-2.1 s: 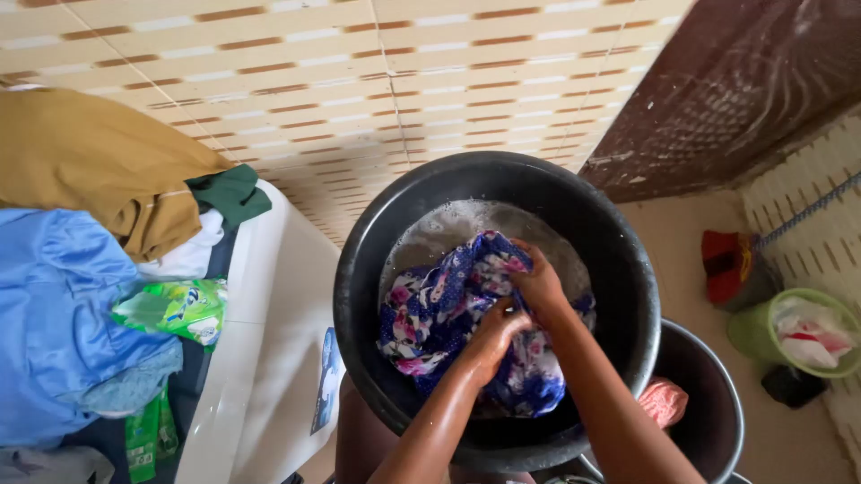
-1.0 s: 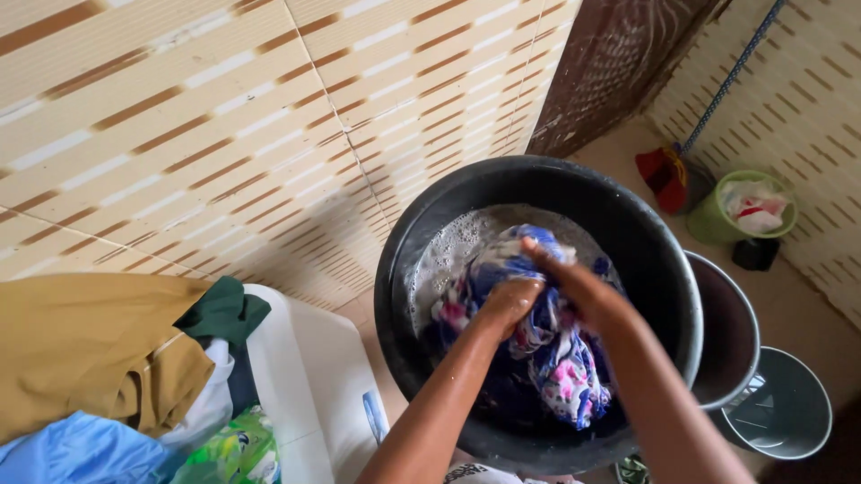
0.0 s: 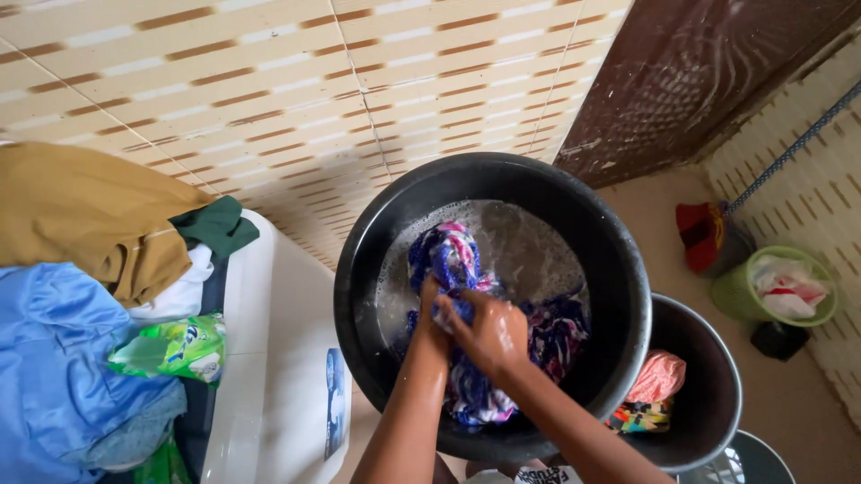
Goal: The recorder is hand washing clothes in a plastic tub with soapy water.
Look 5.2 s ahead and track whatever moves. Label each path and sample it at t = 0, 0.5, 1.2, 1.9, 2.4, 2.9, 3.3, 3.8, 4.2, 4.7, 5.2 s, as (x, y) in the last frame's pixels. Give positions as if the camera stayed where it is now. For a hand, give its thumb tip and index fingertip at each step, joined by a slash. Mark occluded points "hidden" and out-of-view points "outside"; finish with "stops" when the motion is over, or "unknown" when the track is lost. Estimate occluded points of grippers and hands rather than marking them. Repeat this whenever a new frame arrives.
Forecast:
blue floral garment: (482, 320) (489, 306) (476, 317) (477, 324) (473, 311) (466, 283) (460, 294) (455, 313) (456, 312) (498, 290) (507, 302)
left hand: (444, 265)/(463, 268) (465, 238)/(499, 243) (448, 238)/(458, 246) (438, 230)/(459, 245) (461, 260)/(466, 264) (486, 238)/(485, 243) (490, 309)/(495, 294) (460, 263)/(470, 269) (460, 261)/(469, 272) (487, 231)/(505, 241) (468, 256)/(480, 259)
right hand: (444, 297)/(466, 304) (495, 233)/(491, 215) (445, 242)/(451, 258) (449, 263)/(440, 252) (477, 261)/(476, 265) (519, 253)/(494, 245) (487, 270)/(490, 248) (447, 265)/(456, 277) (458, 256)/(473, 258) (474, 281)/(460, 260) (483, 269)/(487, 290)

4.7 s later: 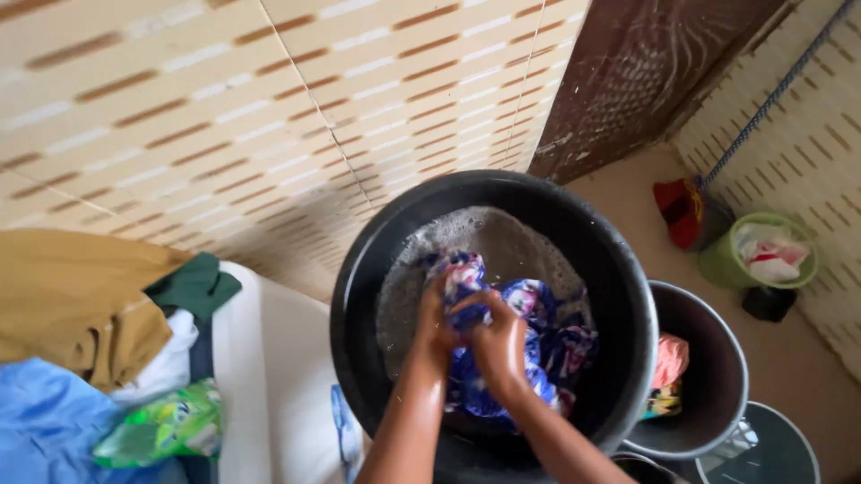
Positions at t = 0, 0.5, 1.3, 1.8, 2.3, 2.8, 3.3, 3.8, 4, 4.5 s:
blue floral garment: (504, 336) (513, 339) (513, 345) (489, 350) (474, 317) (464, 313) (465, 322) (446, 336) (443, 346) (458, 336)
left hand: (481, 272)/(502, 278) (461, 291)/(474, 292) (474, 307)/(444, 296) (465, 334)/(444, 303) (488, 287)/(470, 250) (487, 308)/(475, 261) (491, 312)/(476, 269) (463, 305)/(486, 307) (470, 306)/(482, 308) (455, 304)/(470, 306)
right hand: (476, 330)/(457, 309) (483, 315)/(490, 333) (527, 268)/(527, 268) (497, 305)/(518, 303) (514, 252)/(537, 247) (506, 261)/(516, 245) (508, 251)/(512, 249) (466, 321)/(470, 311) (477, 301)/(488, 305) (517, 299)/(530, 314)

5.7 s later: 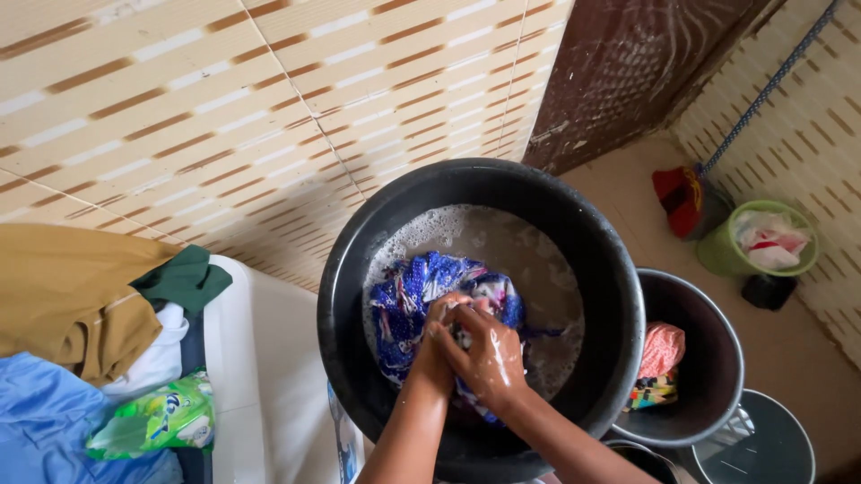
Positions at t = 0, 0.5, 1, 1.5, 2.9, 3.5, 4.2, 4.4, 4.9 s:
blue floral garment: (444, 320) (450, 328) (457, 329) (463, 329) (469, 328) (464, 330) (464, 329) (461, 322) (480, 319)
left hand: (458, 287)/(481, 291) (484, 299)/(488, 306) (433, 265)/(464, 275) (452, 296)/(463, 302) (444, 284)/(465, 284) (458, 260)/(480, 274) (427, 263)/(442, 254) (417, 246)/(446, 245) (439, 249)/(458, 255)
right hand: (442, 322)/(449, 311) (485, 290)/(482, 309) (481, 289)/(468, 270) (441, 308)/(445, 305) (449, 309)/(480, 297) (487, 315)/(483, 285) (458, 302)/(470, 289) (472, 253)/(460, 228) (474, 294)/(457, 283)

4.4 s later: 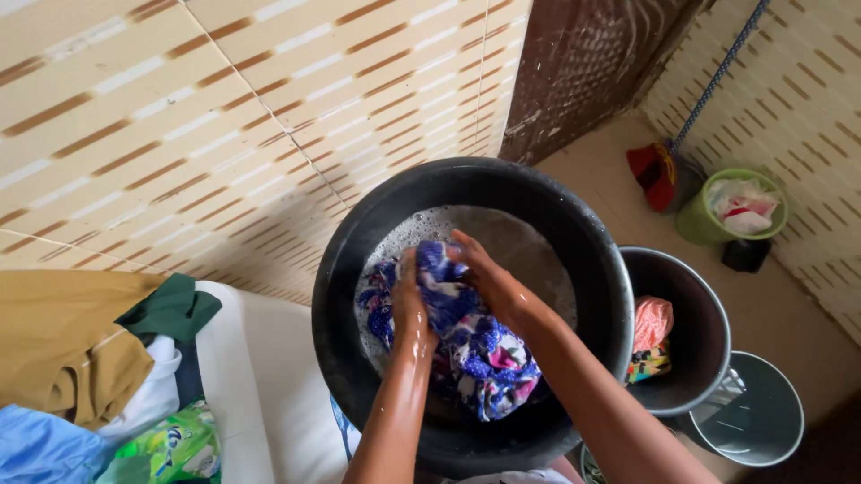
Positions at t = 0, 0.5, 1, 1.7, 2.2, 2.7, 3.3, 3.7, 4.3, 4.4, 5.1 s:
blue floral garment: (457, 329) (476, 323) (486, 327) (496, 330) (507, 329) (509, 328) (494, 311) (496, 309) (500, 314) (502, 315) (495, 313)
left hand: (405, 257)/(434, 253) (428, 256)/(448, 260) (442, 281)/(458, 287) (418, 269)/(445, 279) (450, 292)/(472, 293) (450, 274)/(472, 291) (465, 278)/(465, 269) (462, 261)/(461, 269) (465, 265)/(471, 279) (458, 261)/(469, 275) (477, 321)/(448, 284)
right hand: (460, 261)/(446, 236) (467, 302)/(449, 293) (434, 322)/(453, 325) (464, 292)/(450, 292) (440, 268)/(442, 273) (505, 297)/(487, 296) (465, 260)/(480, 252) (476, 266)/(481, 267) (445, 319)/(455, 297) (452, 288)/(461, 278) (509, 255)/(510, 230)

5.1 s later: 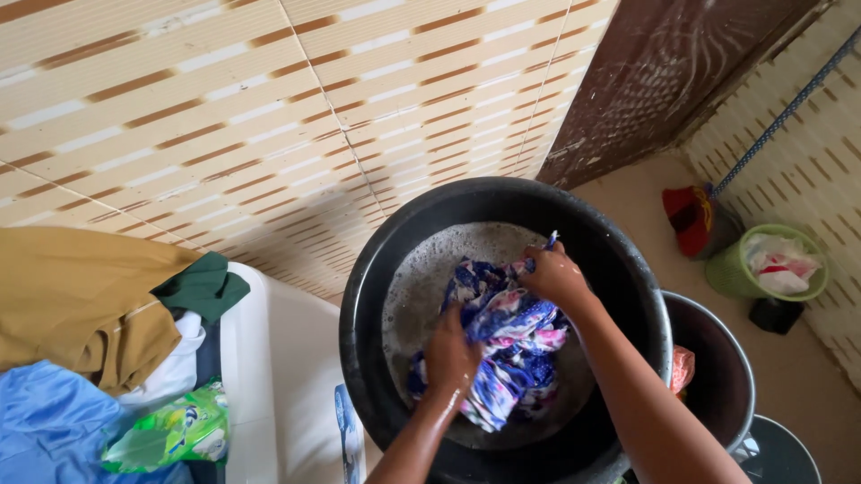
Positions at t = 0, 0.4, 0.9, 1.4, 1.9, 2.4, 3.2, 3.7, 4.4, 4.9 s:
blue floral garment: (500, 336) (502, 322) (494, 329) (538, 294) (492, 324) (469, 327) (467, 330) (467, 322) (476, 325) (478, 316)
left hand: (482, 343)/(458, 301) (485, 271)/(470, 248) (477, 275)/(465, 259) (484, 279)/(475, 257) (487, 295)/(477, 278) (465, 296)/(476, 306) (476, 316)/(478, 312) (447, 286)/(461, 293) (491, 346)/(494, 344) (432, 296)/(447, 292)
right hand: (523, 278)/(526, 254) (518, 229)/(531, 221) (497, 256)/(508, 240) (488, 245)/(490, 232) (492, 252)/(502, 232) (437, 331)/(452, 328) (456, 293)/(450, 294) (407, 348)/(422, 329) (458, 302)/(455, 271) (412, 325)/(434, 306)

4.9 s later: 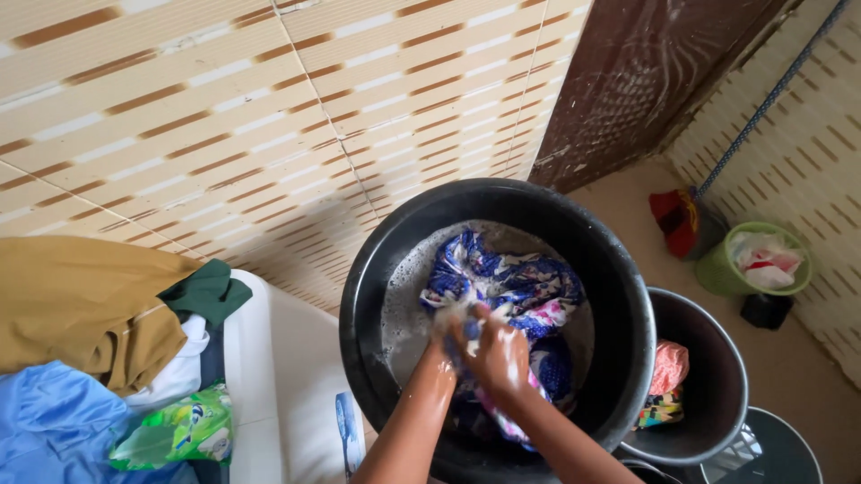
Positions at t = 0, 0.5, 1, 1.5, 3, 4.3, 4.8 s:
blue floral garment: (509, 316) (510, 321) (522, 329) (521, 331) (488, 339) (499, 336) (509, 320)
left hand: (458, 299)/(472, 295) (454, 307)/(470, 315) (459, 267)/(474, 283) (452, 304)/(462, 306) (440, 287)/(449, 284) (495, 325)/(486, 338) (460, 275)/(483, 286)
right hand: (452, 324)/(470, 306) (453, 313)/(485, 296) (487, 319)/(481, 300) (454, 311)/(469, 321) (532, 323)/(537, 318) (494, 294)/(503, 281) (482, 326)/(470, 309)

